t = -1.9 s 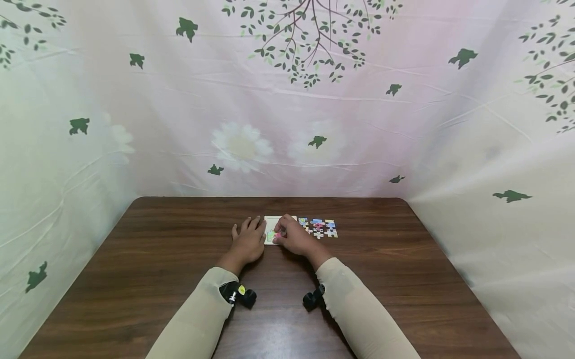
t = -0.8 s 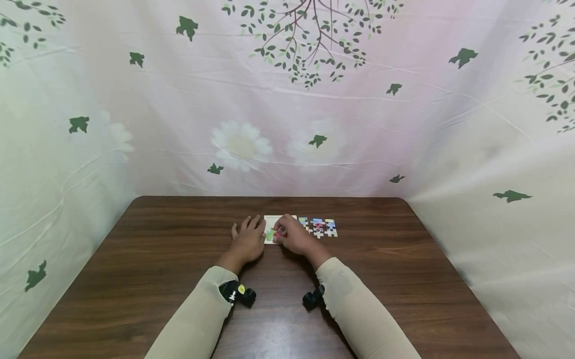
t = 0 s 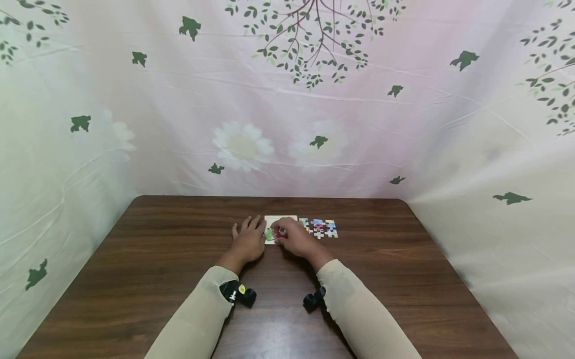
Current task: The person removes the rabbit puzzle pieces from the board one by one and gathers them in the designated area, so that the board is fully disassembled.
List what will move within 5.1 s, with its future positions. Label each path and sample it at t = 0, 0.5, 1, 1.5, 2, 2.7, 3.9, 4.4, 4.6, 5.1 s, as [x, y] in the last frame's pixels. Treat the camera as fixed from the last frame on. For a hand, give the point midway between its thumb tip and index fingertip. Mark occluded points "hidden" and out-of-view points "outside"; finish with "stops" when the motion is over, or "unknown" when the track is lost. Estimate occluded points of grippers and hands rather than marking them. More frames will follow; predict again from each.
light green puzzle piece: [270, 235] [270, 235] [282, 234] [297, 235] [305, 237] [305, 240] hidden hidden hidden hidden
right hand: [275, 236] [277, 234] [289, 236] [305, 238] [312, 240] [312, 243] [300, 235] [286, 236] stops

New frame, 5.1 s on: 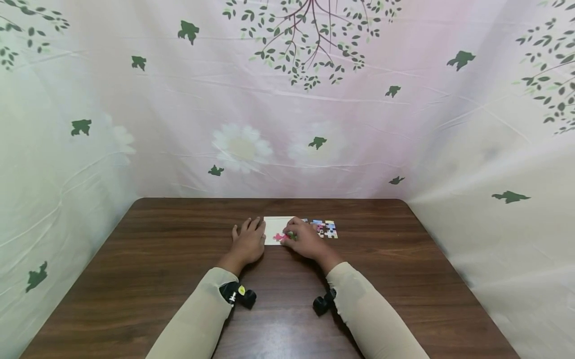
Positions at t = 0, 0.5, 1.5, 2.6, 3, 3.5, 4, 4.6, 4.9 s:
pink puzzle piece: [280, 237] [280, 237] [283, 234] [315, 236] [319, 239] [318, 241] stops
right hand: [284, 240] [286, 238] [290, 234] [325, 237] [328, 239] [328, 243] [329, 244] [329, 242] [323, 236]

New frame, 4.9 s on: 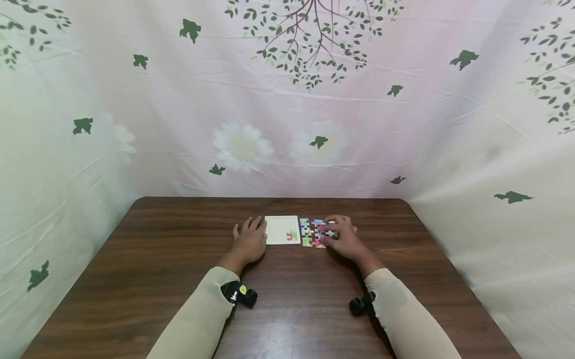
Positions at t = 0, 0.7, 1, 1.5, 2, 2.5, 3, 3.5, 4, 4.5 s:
green and red puzzle piece: [292, 235] [292, 235] [291, 237] [292, 236] [292, 235] [292, 235] [291, 235] [293, 233] [302, 231] [317, 233]
right hand: [324, 236] [298, 238] [297, 239] [298, 239] [298, 239] [298, 239] [296, 238] [299, 236] [309, 234] [325, 236]

